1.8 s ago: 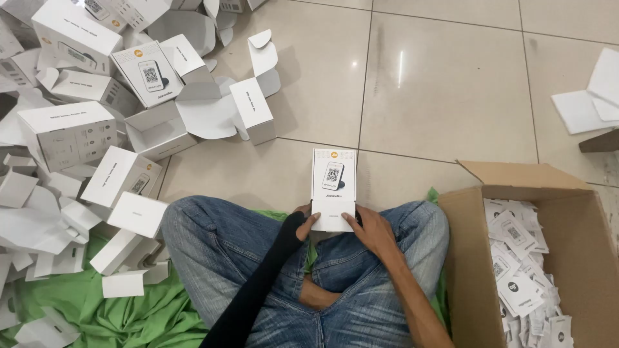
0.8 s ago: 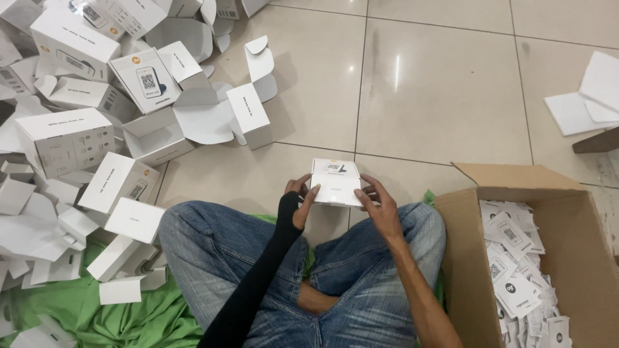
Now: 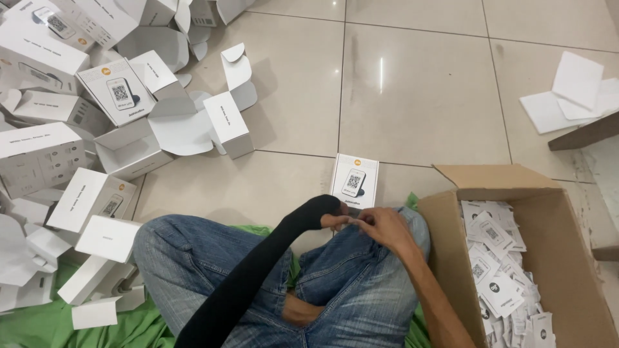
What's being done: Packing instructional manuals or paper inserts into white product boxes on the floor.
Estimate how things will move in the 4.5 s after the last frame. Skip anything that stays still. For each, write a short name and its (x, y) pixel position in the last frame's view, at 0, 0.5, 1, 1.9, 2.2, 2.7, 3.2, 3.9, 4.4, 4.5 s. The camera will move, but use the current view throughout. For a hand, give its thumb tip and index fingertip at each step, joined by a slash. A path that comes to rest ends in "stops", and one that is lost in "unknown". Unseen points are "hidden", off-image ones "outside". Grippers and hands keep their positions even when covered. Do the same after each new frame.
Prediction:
white product box: (228, 124) (228, 124) (228, 124) (283, 196) (288, 213) (270, 222) stops
bunch of paper manuals: hidden hidden hidden hidden hidden (467, 238) (472, 217) (482, 218) (467, 216) (464, 212)
left hand: (345, 217)/(340, 210) (333, 215)/(326, 172) (208, 176)/(180, 145) (264, 208)/(255, 181) (263, 215)/(248, 190) (445, 233)/(477, 214) (479, 215)/(471, 205) (482, 200)/(480, 203) (477, 218)/(473, 206) (470, 217)/(467, 206)
right hand: (360, 219)/(362, 214) (348, 206)/(350, 184) (235, 180)/(235, 156) (263, 242)/(251, 222) (304, 268)/(295, 251) (473, 252)/(494, 236) (501, 230)/(487, 224) (501, 237)/(495, 222) (528, 249)/(512, 231) (525, 251)/(513, 240)

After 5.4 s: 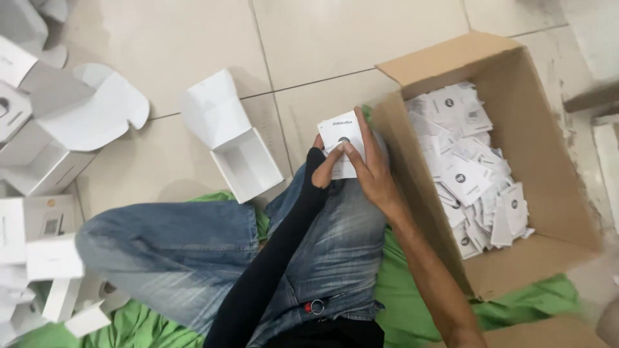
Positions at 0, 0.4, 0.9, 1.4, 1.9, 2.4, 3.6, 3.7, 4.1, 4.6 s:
bunch of paper manuals: (343, 145) (247, 176) (255, 165) (251, 163) (238, 182) (238, 182) hidden hidden hidden hidden
folded white cardboard insert: (92, 317) (92, 317) (92, 317) (92, 317) (92, 317) (82, 330) (230, 182) (233, 175) (241, 177) (209, 189)
left hand: (339, 145)/(336, 131) (240, 176)/(234, 165) (245, 166)/(239, 151) (251, 155)/(232, 146) (197, 200)/(171, 174) outside (203, 193)/(193, 172) (208, 177)/(200, 162) (220, 167)/(216, 161) (67, 315)/(38, 308)
right hand: (348, 145)/(360, 110) (271, 162)/(269, 135) (255, 184)/(242, 156) (257, 184)/(245, 158) (184, 177)/(173, 155) outside (237, 172)/(229, 157) (242, 164)/(234, 149) (246, 159)/(236, 156) (70, 273)/(49, 283)

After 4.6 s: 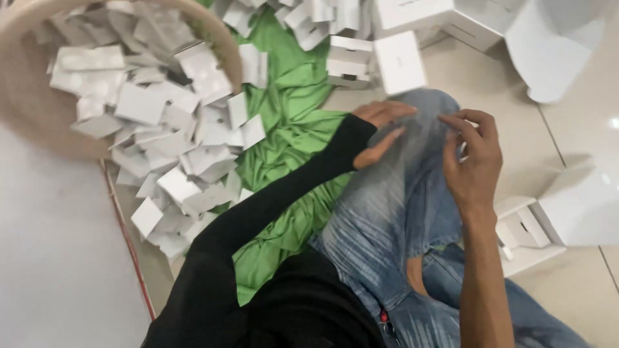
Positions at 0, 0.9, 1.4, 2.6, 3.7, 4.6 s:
white product box: (527, 234) (527, 234) (527, 234) (527, 234) (524, 249) (557, 260)
white cardboard tray with holes: (204, 72) (231, 89) (360, 114) (554, 256) (527, 243) hidden
left hand: (396, 131)/(412, 110) (221, 119)/(218, 114) (330, 142)/(331, 120) (521, 242)/(570, 213) (512, 239)/(549, 210) (554, 247)/(563, 202)
right hand: (451, 134)/(442, 118) (252, 136)/(261, 107) (335, 179)/(350, 154) (569, 300)/(612, 277) (520, 264)/(597, 258) (575, 271)/(614, 265)

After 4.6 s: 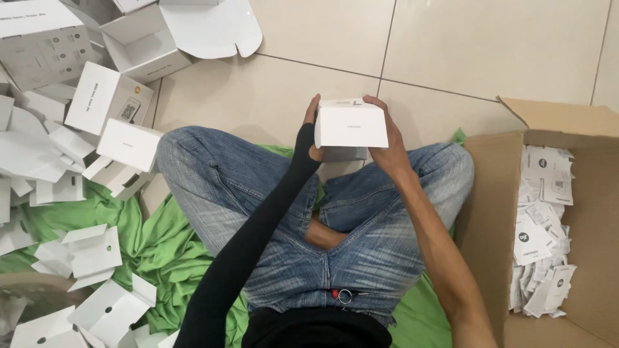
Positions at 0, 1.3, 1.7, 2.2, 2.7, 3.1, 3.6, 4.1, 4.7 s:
white product box: (349, 130) (342, 106) (340, 108) (356, 92) (390, 107) (431, 40) hidden hidden hidden
white product box: (130, 146) (130, 146) (130, 146) (130, 146) (130, 146) (130, 146) (130, 146) (130, 146) (110, 152)
left hand: (335, 129)/(313, 93) (324, 143)/(313, 115) (322, 140)/(311, 116) (343, 79)/(326, 56) (365, 135)/(378, 100) (399, 111)/(405, 82) (355, 134)/(359, 86) (205, 125)/(176, 78) (120, 183)/(104, 171)
right hand: (362, 125)/(367, 98) (358, 138)/(364, 124) (357, 140)/(363, 123) (383, 88)/(392, 68) (404, 142)/(409, 126) (400, 129)/(413, 104) (392, 121)/(402, 94) (252, 110)/(248, 85) (117, 184)/(81, 123)

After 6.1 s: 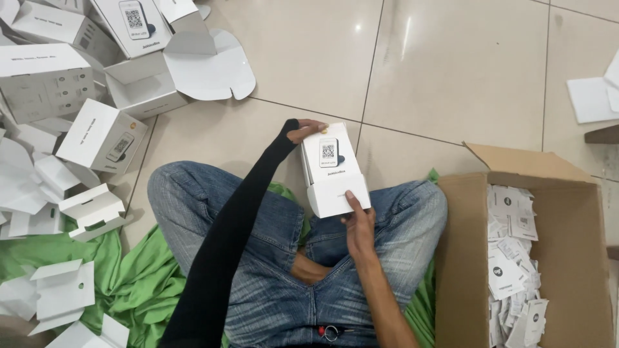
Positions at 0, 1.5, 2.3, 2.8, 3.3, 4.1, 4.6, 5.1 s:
white product box: (334, 170) (319, 174) stops
bunch of paper manuals: hidden (513, 274) (539, 252) (538, 254) (548, 202) (532, 197) (524, 201) (519, 229)
left hand: (324, 123)/(321, 123) (527, 260)/(551, 239) (530, 236)/(513, 235) (533, 228)/(536, 215) (532, 197)/(532, 186) (519, 192)/(519, 183) (514, 189)/(515, 183) (517, 218)/(513, 207)
right hand: (352, 193)/(351, 192) (514, 280)/(528, 273) (553, 279)/(550, 275) (541, 272)/(541, 264) (528, 265)/(542, 255) (539, 210)/(540, 204) (522, 212)/(531, 198) (575, 242)/(587, 228)

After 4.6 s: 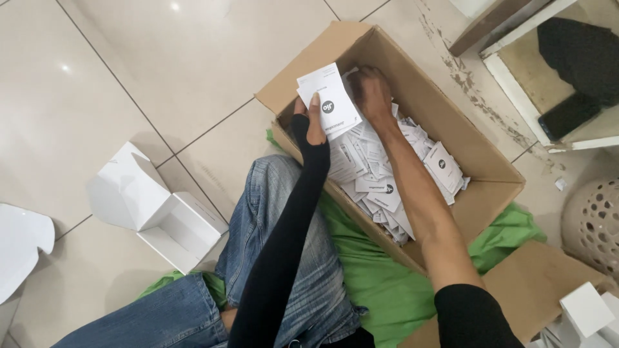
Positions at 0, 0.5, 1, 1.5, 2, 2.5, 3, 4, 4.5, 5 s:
bunch of paper manuals: (328, 102) (349, 124) (211, 206) (191, 224) (164, 273) (164, 273) (164, 273) hidden hidden hidden
folded white cardboard insert: hidden hidden outside outside outside outside outside (187, 229) (160, 254) (160, 254)
left hand: (313, 99)/(316, 87) (340, 117)/(335, 106) (194, 206)/(183, 193) (179, 216)/(168, 208) outside outside outside (156, 234)/(150, 230) outside outside
right hand: (356, 95)/(350, 77) (373, 112)/(375, 88) (221, 187)/(210, 162) (187, 224)/(174, 208) outside outside outside (178, 214)/(171, 213) outside outside

